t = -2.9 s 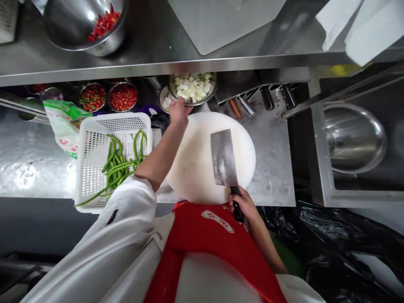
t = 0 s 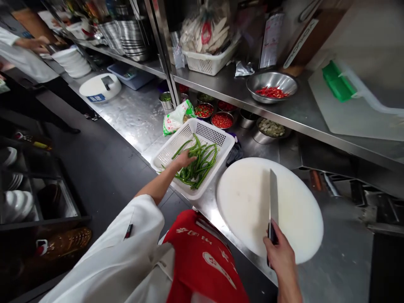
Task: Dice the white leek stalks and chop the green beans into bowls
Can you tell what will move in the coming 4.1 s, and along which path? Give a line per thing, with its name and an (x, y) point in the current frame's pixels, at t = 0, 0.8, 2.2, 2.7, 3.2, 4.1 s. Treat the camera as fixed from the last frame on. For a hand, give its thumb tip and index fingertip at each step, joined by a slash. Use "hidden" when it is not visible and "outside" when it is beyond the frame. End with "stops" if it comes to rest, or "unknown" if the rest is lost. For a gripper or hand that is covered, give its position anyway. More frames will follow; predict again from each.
cleaver with black handle: (273, 205) (256, 195) stops
wide steel mixing bowl: hidden hidden hidden (115, 102) (134, 125) (137, 128)
small round steel pot: (167, 101) (167, 101) (167, 101) (161, 108) (155, 121) (158, 132)
right hand: (265, 234)/(271, 220) (185, 165)/(194, 167) (148, 98)/(149, 101) (152, 104)/(151, 106) (142, 121)/(151, 118) (142, 129)/(149, 128)

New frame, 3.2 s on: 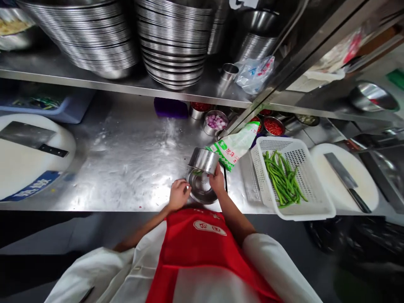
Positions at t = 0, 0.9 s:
wide steel mixing bowl: (203, 186) (216, 187)
small round steel pot: (204, 161) (238, 174)
left hand: (188, 188)/(189, 187) (205, 194)/(204, 190)
right hand: (209, 173)/(212, 162) (243, 187)/(243, 180)

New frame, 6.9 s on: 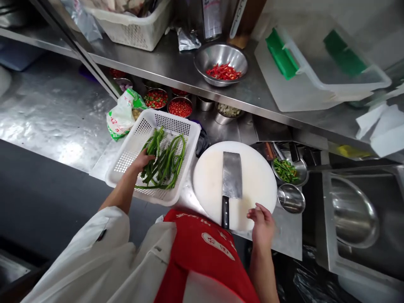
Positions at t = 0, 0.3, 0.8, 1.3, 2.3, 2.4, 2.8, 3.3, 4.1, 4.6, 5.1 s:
cleaver with black handle: (231, 181) (231, 181) (243, 193) (248, 192) (269, 206) (268, 206) (269, 205) (270, 205) (271, 207) (271, 205) (269, 203)
bunch of green beans: (152, 155) (137, 165) (157, 168) (188, 172) (242, 178) (242, 179) (245, 180) (243, 178) (243, 178) (247, 178) (243, 176)
left hand: (155, 156)/(153, 149) (137, 159)/(140, 153) (153, 158)/(158, 154) unknown
right hand: (256, 207)/(256, 204) (220, 204)/(226, 191) (242, 225)/(243, 205) (247, 228)/(245, 206) (260, 234)/(259, 223) (260, 234)/(259, 223) (261, 234)/(259, 222) (261, 233)/(261, 224) (262, 233)/(262, 224) (262, 233)/(262, 225) (260, 232)/(259, 217)

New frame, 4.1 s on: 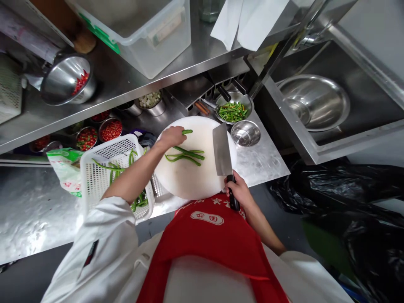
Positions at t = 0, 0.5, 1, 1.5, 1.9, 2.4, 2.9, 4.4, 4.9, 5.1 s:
cleaver with black handle: (223, 158) (224, 157) (221, 156) (217, 159) (212, 161) (208, 161) (209, 161) (192, 148) (226, 156) (235, 160)
bunch of green beans: (186, 156) (190, 151) (190, 150) (185, 154) (188, 159) (187, 160) (186, 162) (181, 164) stops
left hand: (184, 137)/(182, 136) (194, 143)/(196, 142) (193, 148)/(195, 146) (192, 160)/(193, 151) (191, 154)/(194, 153) (196, 162)/(196, 159) (196, 164)/(198, 160) (192, 163)/(195, 158) (193, 150)/(192, 140) (196, 147)/(198, 140)
right hand: (227, 185)/(225, 178) (227, 185)/(226, 178) (225, 186)/(220, 174) (224, 190)/(218, 172) (225, 188)/(215, 171) (225, 189)/(214, 171) (226, 187)/(216, 172) (206, 168)/(205, 166) (235, 178)/(238, 181) (242, 179)/(246, 182)

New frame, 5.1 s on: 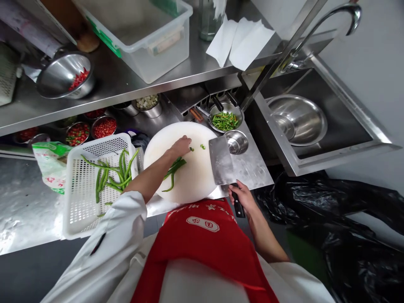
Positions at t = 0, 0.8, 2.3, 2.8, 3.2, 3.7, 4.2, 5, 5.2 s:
cleaver with black handle: (223, 166) (212, 161) (214, 99) (228, 137) (221, 151) (216, 162) (205, 159) (197, 162) (198, 160)
small green bean ends: (198, 147) hidden hidden hidden (158, 122) (163, 120) stops
left hand: (188, 151)/(191, 145) (200, 148)/(201, 149) unknown
right hand: (228, 184)/(232, 188) (222, 180)/(224, 181) (221, 108)/(222, 109) (240, 156)/(242, 159) (235, 170)/(236, 172) (228, 183)/(230, 182) (220, 178)/(214, 173) (212, 180)/(207, 175) (213, 179)/(209, 174)

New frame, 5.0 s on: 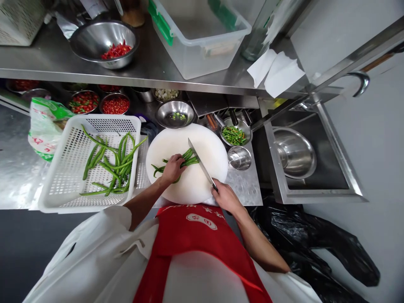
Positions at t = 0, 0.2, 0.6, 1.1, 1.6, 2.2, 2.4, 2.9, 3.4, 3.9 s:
cleaver with black handle: (203, 166) (204, 164) (199, 167) (192, 158) (190, 152) (187, 166) (183, 161) (183, 159) (182, 171) (172, 163)
left hand: (185, 166)/(186, 162) (185, 166)/(186, 162) (186, 165)/(186, 162) (186, 164)/(185, 161) (185, 166)/(184, 157) (180, 171)/(176, 160) (179, 170)/(176, 160) (176, 165)/(176, 153) (177, 176)/(170, 161) (175, 174)/(171, 163)
right hand: (213, 187)/(208, 181) (214, 187)/(210, 181) (210, 192)/(207, 187) (206, 182)/(204, 181) (201, 175)/(199, 174) (202, 191)/(199, 188) (198, 185)/(196, 183) (196, 179)/(194, 179) (196, 195)/(194, 194) (188, 184)/(187, 182)

